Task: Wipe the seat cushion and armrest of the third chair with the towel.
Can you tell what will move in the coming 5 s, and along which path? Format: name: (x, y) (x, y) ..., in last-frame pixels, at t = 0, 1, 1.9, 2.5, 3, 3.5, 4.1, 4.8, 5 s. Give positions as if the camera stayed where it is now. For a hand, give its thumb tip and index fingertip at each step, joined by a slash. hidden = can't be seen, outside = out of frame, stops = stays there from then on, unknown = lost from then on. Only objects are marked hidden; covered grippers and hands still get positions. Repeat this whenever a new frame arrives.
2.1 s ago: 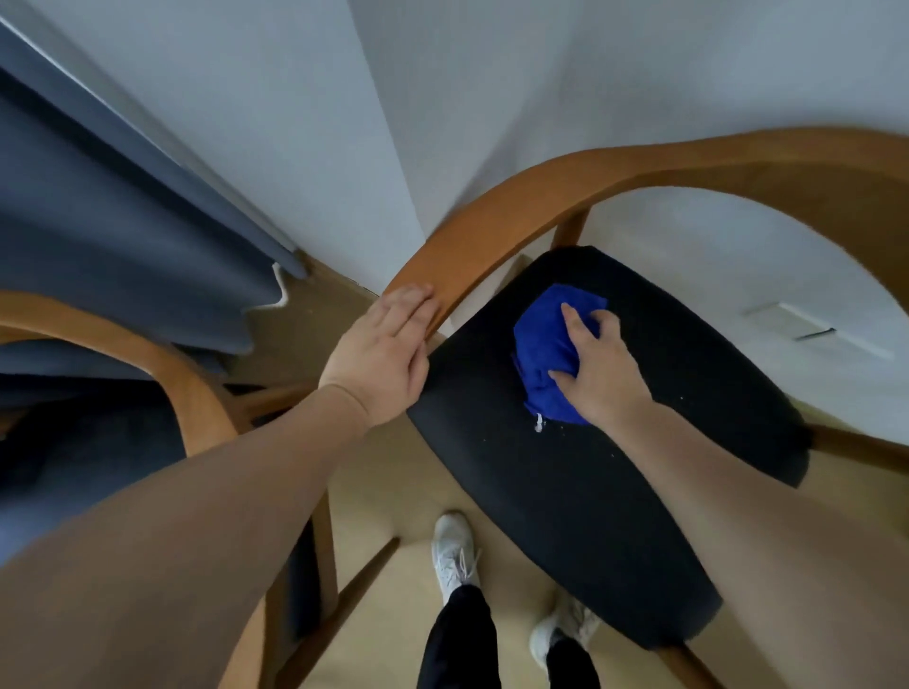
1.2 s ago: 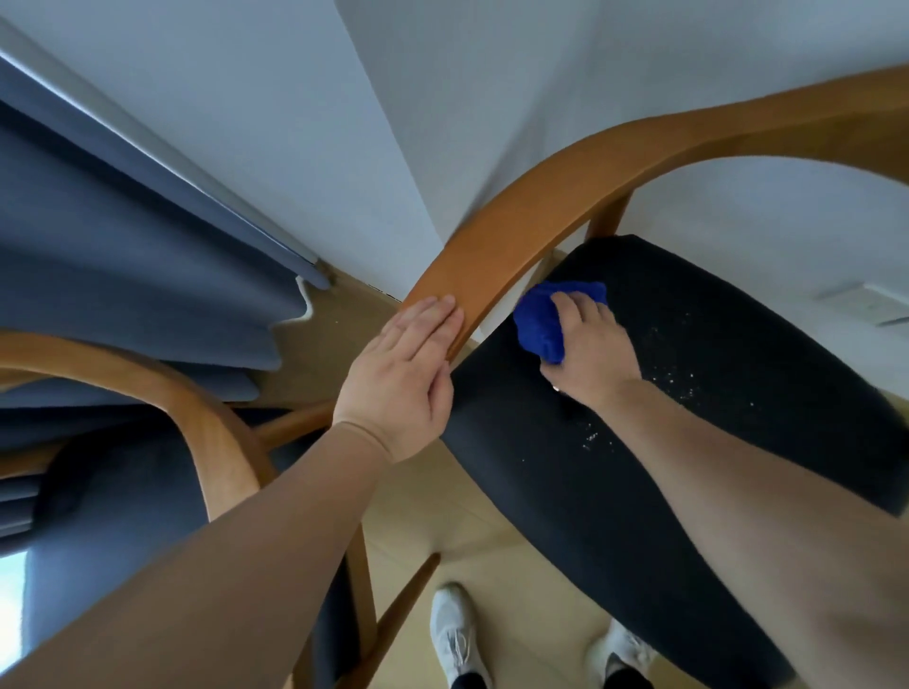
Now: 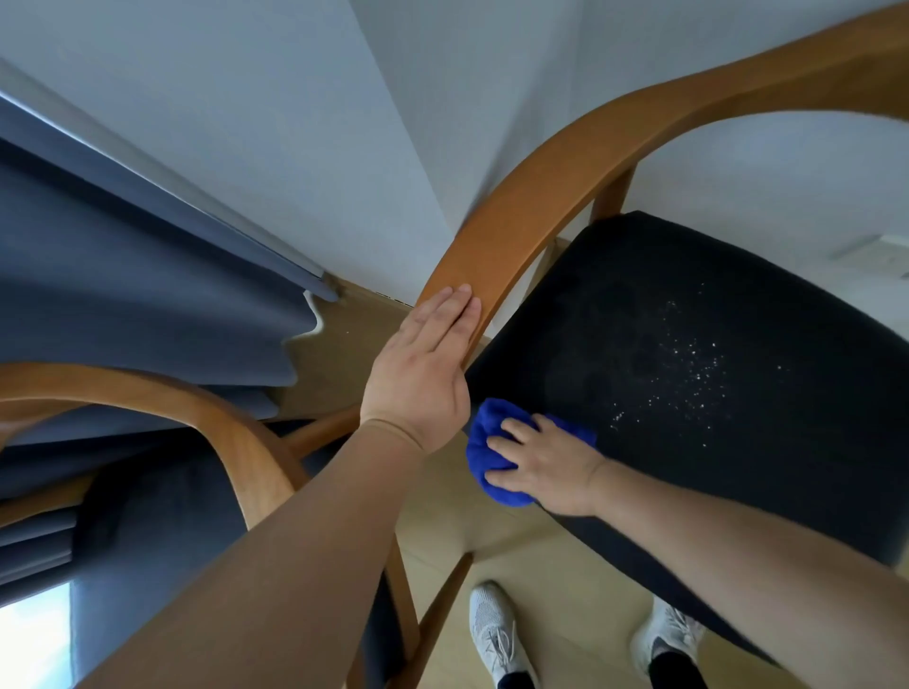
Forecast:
blue towel: (500, 446) (573, 367) (642, 363) (713, 243) (554, 277) (727, 242) (811, 264) (779, 282) (764, 307)
left hand: (453, 355)/(470, 303) (457, 360)/(472, 301) (461, 360)/(473, 302) (464, 358)/(471, 306) (461, 355)/(471, 303) (460, 354)/(472, 301) (481, 364)/(491, 308) (558, 309)/(562, 291) (566, 308)/(556, 299)
right hand: (534, 483)/(488, 468) (577, 426)/(563, 364) (713, 412)/(652, 376) (728, 294)/(713, 233) (569, 317)/(538, 271) (731, 289)/(729, 226) (804, 321)/(818, 247) (763, 326)/(784, 259) (744, 360)/(766, 296)

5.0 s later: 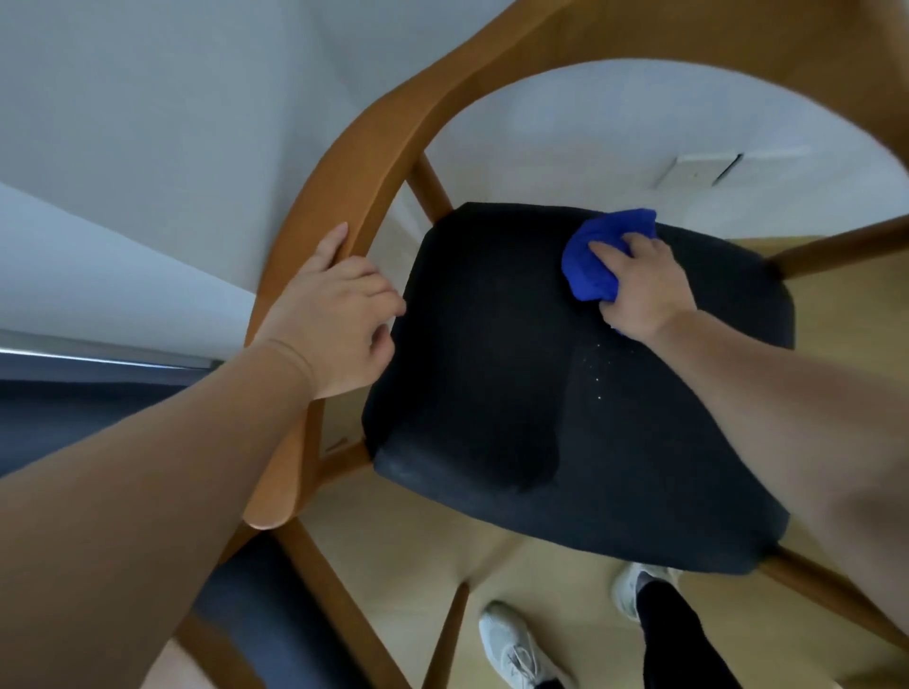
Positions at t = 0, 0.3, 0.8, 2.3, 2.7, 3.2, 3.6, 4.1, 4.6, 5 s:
blue towel: (599, 253) (576, 380) (558, 496) (660, 378) (635, 489) (702, 370) (745, 260) (739, 301) (737, 454) (717, 524)
left hand: (390, 324)/(390, 317) (388, 323)/(389, 316) (389, 324)/(387, 320) (381, 319)/(390, 313) (394, 340)/(399, 317) (520, 505)/(547, 460) (542, 509)/(543, 443) stops
right hand: (602, 306)/(597, 242) (583, 442)/(570, 381) (578, 581)/(554, 506) (647, 439)/(656, 368) (625, 545)/(629, 469) (691, 418)/(708, 343) (742, 305)/(751, 226) (727, 341)/(748, 267) (708, 501)/(743, 432) (681, 571)/(726, 508)

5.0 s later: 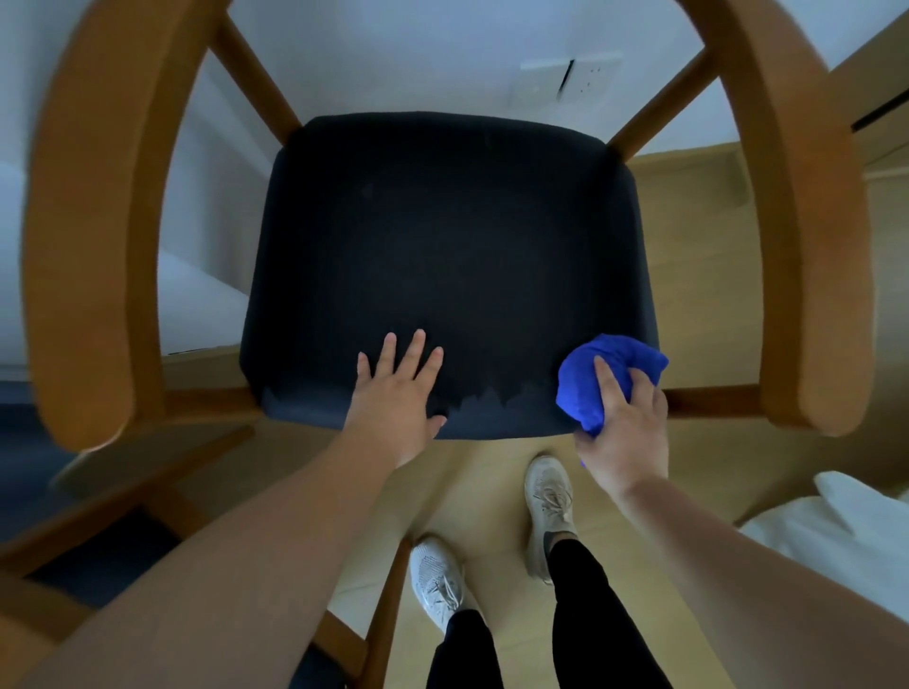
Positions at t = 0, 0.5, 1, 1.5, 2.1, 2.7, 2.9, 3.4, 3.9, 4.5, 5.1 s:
blue towel: (599, 376) (604, 373) (552, 375) (360, 392) (461, 368) (497, 362) (479, 306) (120, 320) (30, 374) (98, 207) (146, 27)
left hand: (445, 409)/(436, 341) (294, 394)/(307, 361) (185, 389)/(189, 412) (180, 397)/(171, 419) (184, 399)/(169, 423) (143, 631)/(174, 651) outside outside/(80, 639) (125, 532)/(63, 480) (153, 393)/(56, 336) (178, 394)/(73, 346)
right hand: (579, 428)/(604, 360) (572, 415)/(607, 351) (512, 414)/(555, 360) (365, 449)/(347, 378) (488, 415)/(450, 357) (530, 428)/(470, 322) (562, 382)/(424, 250) (261, 331)/(45, 319) (153, 360)/outside (206, 188)/(95, 234) (250, 42)/(126, 37)

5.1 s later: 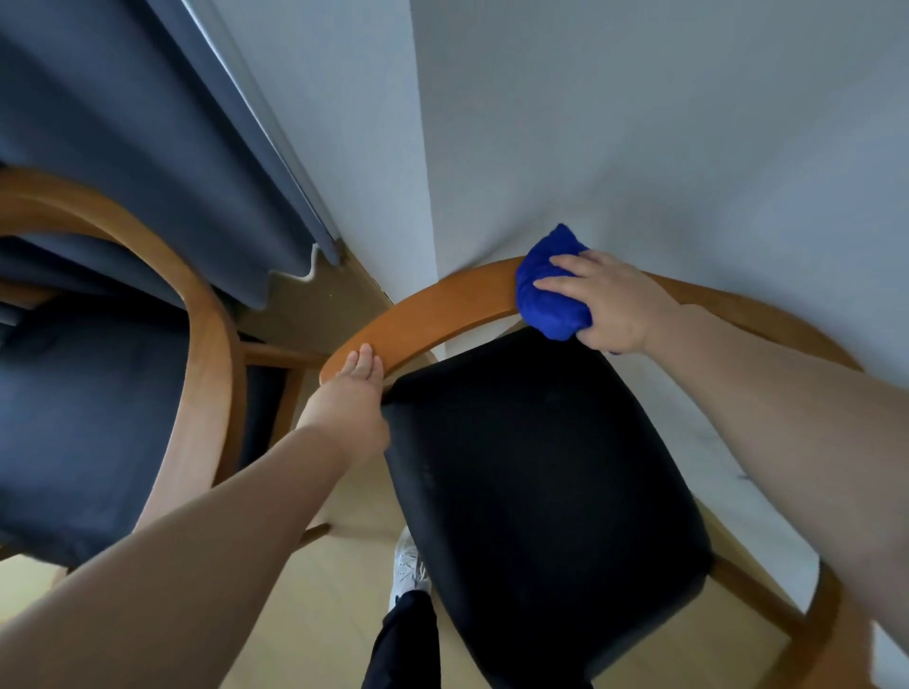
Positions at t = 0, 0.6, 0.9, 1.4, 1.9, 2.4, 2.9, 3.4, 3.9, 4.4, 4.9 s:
blue towel: (551, 286) (598, 279) (597, 274) (674, 292) (770, 331) (852, 410) (873, 465) (869, 487) (858, 525) (848, 632) (829, 666)
left hand: (373, 409)/(373, 345) (479, 352)/(497, 304) (526, 337)/(553, 272) (517, 335)/(553, 271) (518, 338)/(554, 271) (543, 349)/(571, 292) (594, 450)/(624, 407) (620, 639)/(642, 590) outside outside outside
right hand: (581, 333)/(540, 279) (604, 327)/(588, 257) (602, 319)/(589, 257) (675, 331)/(667, 273) (759, 382)/(760, 312) (827, 469)/(857, 393) (837, 504)/(896, 442) (833, 526)/(896, 463) (828, 568)/(873, 497) (832, 672)/(825, 617) outside/(838, 640)

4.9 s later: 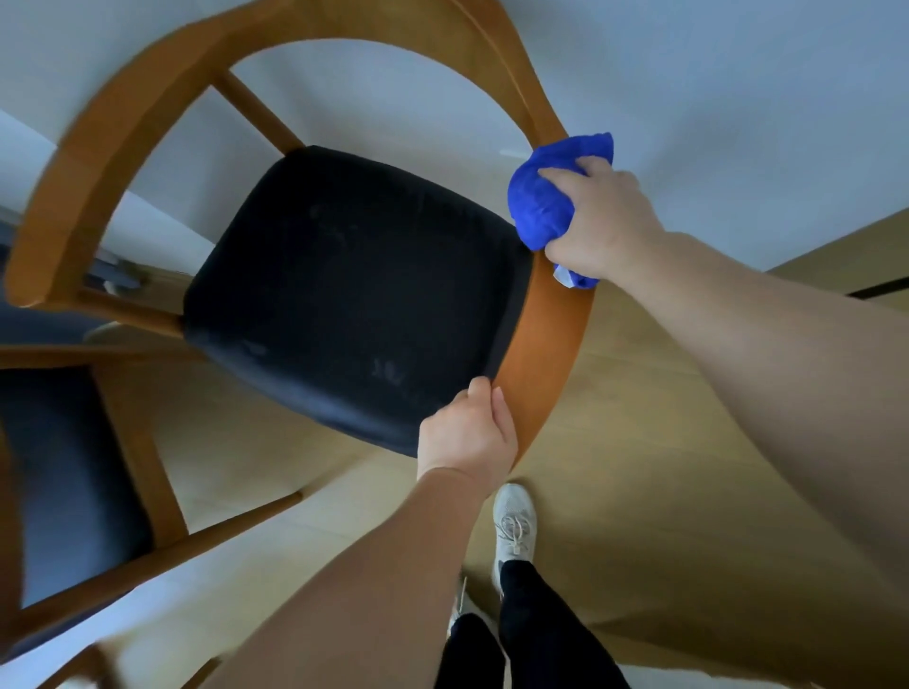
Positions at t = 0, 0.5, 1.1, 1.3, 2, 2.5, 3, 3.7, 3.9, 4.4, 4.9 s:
blue towel: (550, 195) (546, 246) (491, 395) (462, 441) (356, 262) (299, 95) (355, 39) (525, 116) (508, 87) (335, 17) (249, 37)
left hand: (493, 387)/(490, 403) (495, 391)/(489, 410) (303, 419)/(301, 430) (254, 403)/(259, 406) (136, 204)/(150, 178) (150, 159)/(139, 100) (148, 162)/(131, 95) (157, 164)/(139, 95) (163, 165)/(141, 92) (159, 165)/(126, 87) (151, 168)/(146, 114)
right hand: (553, 245)/(547, 172) (545, 302)/(545, 233) (459, 456)/(492, 375) (441, 496)/(466, 414) (358, 317)/(348, 239) (328, 155)/(278, 106) (375, 89)/(333, 63) (517, 183)/(491, 119) (502, 154)/(469, 88) (351, 79)/(291, 40) (289, 84)/(225, 48)

